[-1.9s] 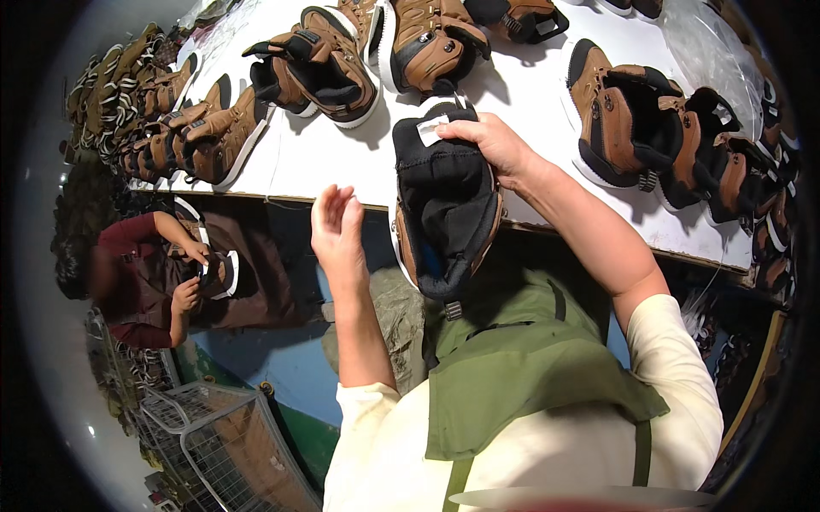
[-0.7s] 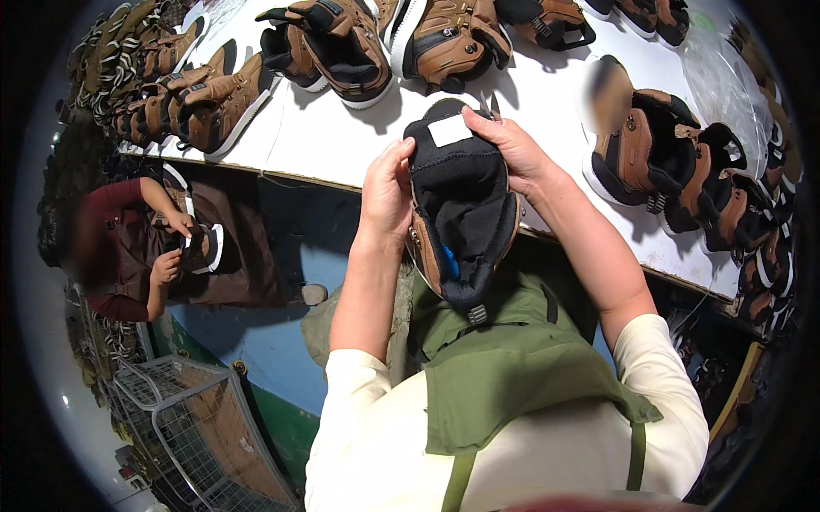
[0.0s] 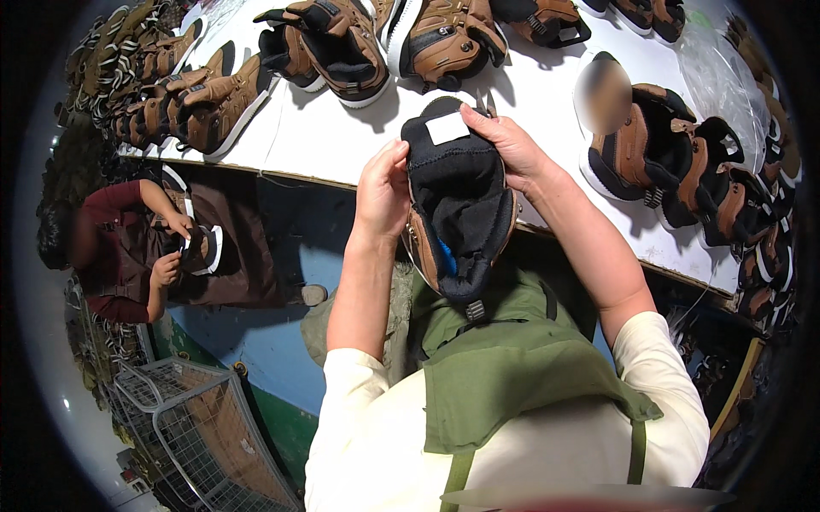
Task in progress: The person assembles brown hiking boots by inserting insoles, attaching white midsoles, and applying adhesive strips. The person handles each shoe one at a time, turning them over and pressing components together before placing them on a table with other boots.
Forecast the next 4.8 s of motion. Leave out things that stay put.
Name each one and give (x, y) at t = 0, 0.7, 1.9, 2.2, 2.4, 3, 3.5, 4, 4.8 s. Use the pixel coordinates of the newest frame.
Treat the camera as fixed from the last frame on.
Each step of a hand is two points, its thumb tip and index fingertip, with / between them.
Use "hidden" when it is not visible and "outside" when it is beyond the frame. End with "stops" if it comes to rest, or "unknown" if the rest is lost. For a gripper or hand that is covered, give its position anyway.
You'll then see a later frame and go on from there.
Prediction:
brown hiking boot with white edging: (460, 209) (457, 208) (459, 206) (457, 206) (457, 208) (455, 204) (454, 205) (456, 204) (487, 217)
small metal thread snips: (487, 106) (488, 107) (489, 107) (487, 108) (486, 108) (486, 108) (488, 108) (493, 107) (550, 87)
left hand: (400, 144)/(419, 136) (409, 163)/(411, 162) (416, 169)/(415, 153) (419, 163)/(417, 152) (453, 164)/(436, 136) (443, 167)/(437, 131) (436, 164)/(434, 135) (360, 184)/(388, 158) (427, 246)/(405, 204)
right hand: (462, 106)/(446, 126) (463, 106)/(449, 128) (465, 107)/(449, 131) (460, 107)/(444, 128) (458, 109)/(444, 127) (456, 113)/(443, 127) (457, 114)/(445, 122) (461, 111)/(452, 120) (509, 94)/(496, 102)

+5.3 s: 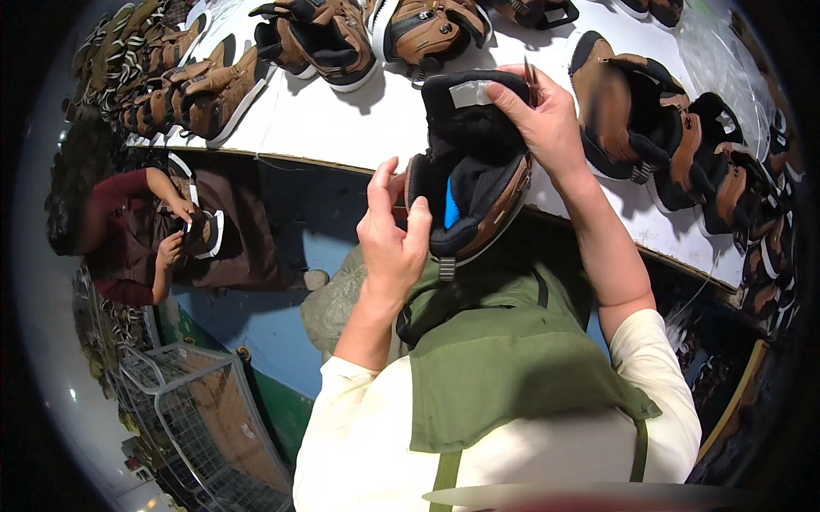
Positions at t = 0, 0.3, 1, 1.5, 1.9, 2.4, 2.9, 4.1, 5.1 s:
brown hiking boot with white edging: (470, 177) (485, 163) (504, 137) (506, 138) (517, 132) (512, 141) (510, 137) (453, 162) (463, 154)
small metal thread snips: (530, 82) (588, 196) (557, 167) (575, 206) (585, 186) (594, 186) (582, 182) (504, 111) (487, 98)
left hand: (420, 201)/(392, 160) (451, 206)/(419, 160) (480, 148)/(470, 117) (459, 186)/(457, 157) (490, 196)/(481, 136) (540, 226)/(516, 150) (529, 205)/(507, 151) (428, 198)/(413, 187) (406, 206)/(405, 154)
right hand: (486, 88)/(487, 80) (536, 175)/(539, 152) (541, 156)/(536, 135) (542, 192)/(535, 158) (541, 190)/(545, 169) (543, 198)/(550, 177) (533, 190)/(538, 168) (463, 138)/(468, 118) (457, 125)/(466, 109)

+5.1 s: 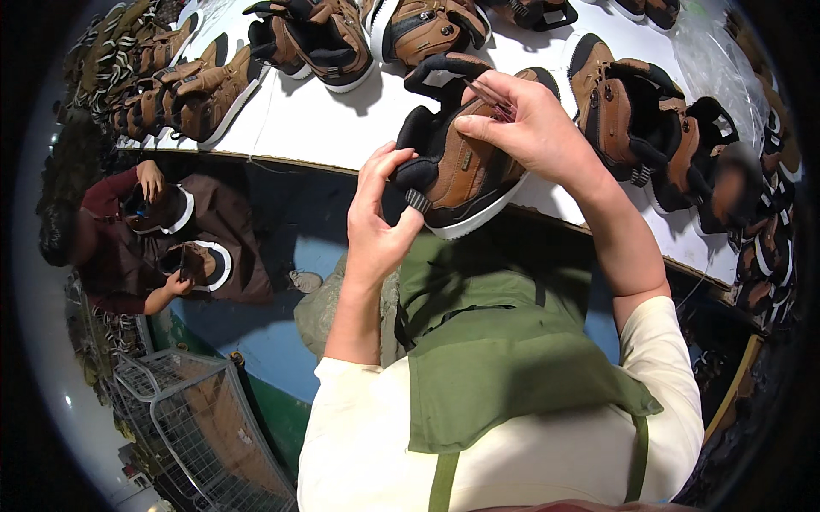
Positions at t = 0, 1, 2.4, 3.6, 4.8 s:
brown hiking boot with white edging: (466, 156) (472, 152) (529, 136) (530, 144) (529, 148)
small metal thread snips: (492, 100) (462, 111) (629, 110) (632, 118) hidden
left hand: (407, 209)/(406, 156) (419, 177)/(417, 156) (542, 242)/(545, 229) (529, 234)/(516, 234) (519, 237)/(504, 196)
right hand: (461, 128)/(469, 111) (444, 130)/(451, 116) (592, 125)/(594, 106) (594, 128)/(598, 111) (588, 178)/(596, 164)

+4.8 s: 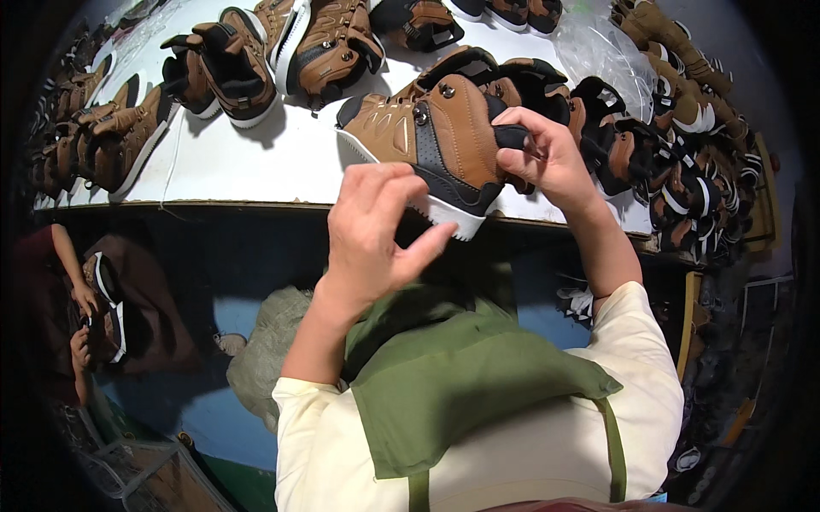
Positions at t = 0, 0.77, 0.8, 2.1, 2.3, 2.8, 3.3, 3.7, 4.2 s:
brown hiking boot with white edging: (433, 143) (387, 113) (372, 102) (379, 215) (379, 225) (404, 184) (415, 192) (420, 187) (429, 169)
small metal thread snips: hidden hidden hidden (433, 208) (440, 219) (465, 197) (454, 157) (454, 162) (466, 170)
left hand: (438, 225)/(418, 188) (411, 196)/(404, 197) (403, 188)/(391, 191) (369, 218)/(337, 220) (382, 233)/(344, 241) (410, 227)/(378, 221) (403, 163)/(371, 158) (411, 166)/(382, 161) (386, 171)/(405, 164)
right hand: (491, 156)/(495, 146) (466, 53)/(451, 40) (488, 46)/(468, 32) (421, 226)/(421, 206) (429, 236)/(421, 210) (453, 207)/(451, 192) (428, 200)/(444, 189) (431, 192)/(454, 182) (448, 162)/(461, 159)

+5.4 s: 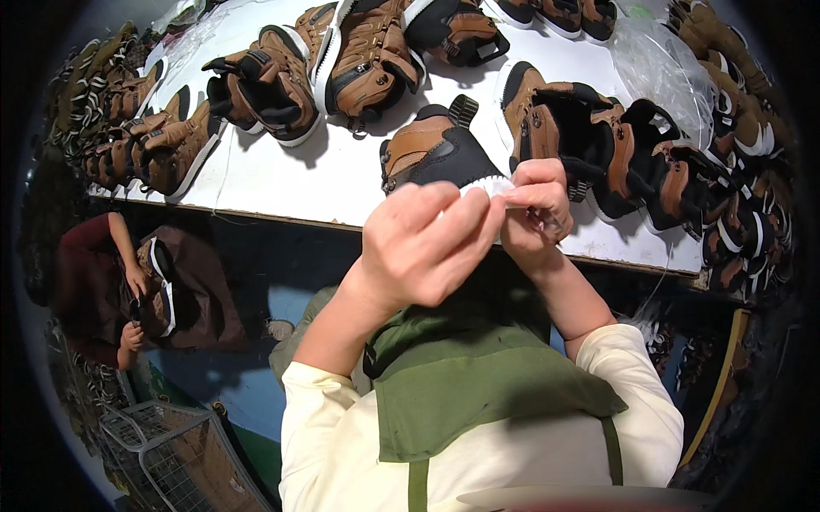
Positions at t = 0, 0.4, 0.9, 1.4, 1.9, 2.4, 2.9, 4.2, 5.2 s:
brown hiking boot with white edging: (442, 164) (475, 176) (474, 170) (436, 165) (325, 176) (398, 188) (437, 202) (437, 185) (462, 126)
small metal thread snips: (543, 224) (602, 165) (611, 179) (564, 181) (448, 261) (453, 259) (492, 261) (534, 190) hidden
left hand: (475, 225)/(500, 201) (434, 351)/(410, 334) (438, 254)/(429, 260) (397, 245)/(395, 252) (291, 255)/(276, 265) (320, 259)/(307, 208) (374, 211)/(384, 206) (444, 257)/(384, 179) (422, 55)/(427, 60)
right hand: (495, 188)/(508, 191) (556, 157)/(573, 161) (568, 173)/(585, 175) (506, 170)/(516, 165) (417, 208)/(422, 206) (433, 210)/(430, 217) (467, 219)/(461, 218) (490, 200)/(489, 185) (519, 118)/(497, 107)

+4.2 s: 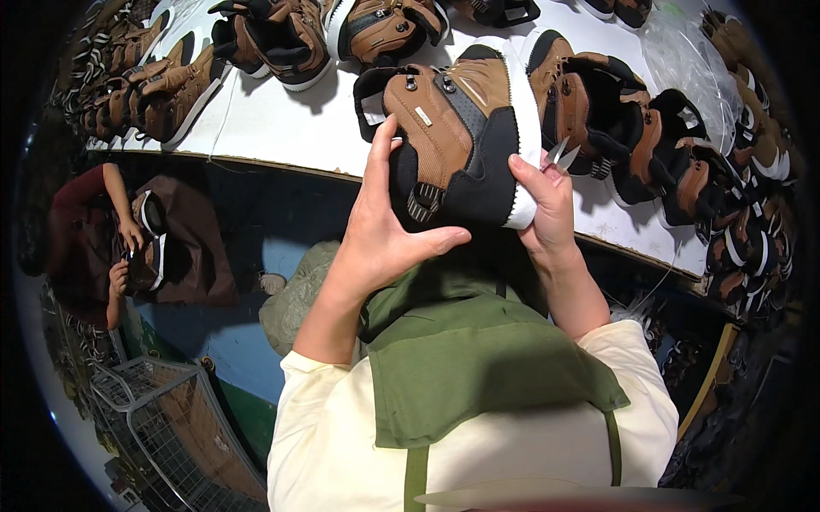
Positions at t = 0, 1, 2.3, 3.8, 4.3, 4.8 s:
brown hiking boot with white edging: (455, 138) (489, 78) (443, 48) (430, 114) (427, 115) (427, 123)
small metal thread snips: (559, 157) hidden (523, 126) (494, 178) (491, 177) (477, 199)
left hand: (456, 217)/(397, 126) outside/(459, 4) outside (347, 151)/(342, 104) (353, 162)/(349, 118) (383, 169)/(372, 146)
right hand: (510, 161)/(510, 145) (551, 79)/(527, 65) (526, 47)/(522, 58) (452, 176)/(460, 180) (450, 177)/(466, 189) (441, 197)/(465, 212)

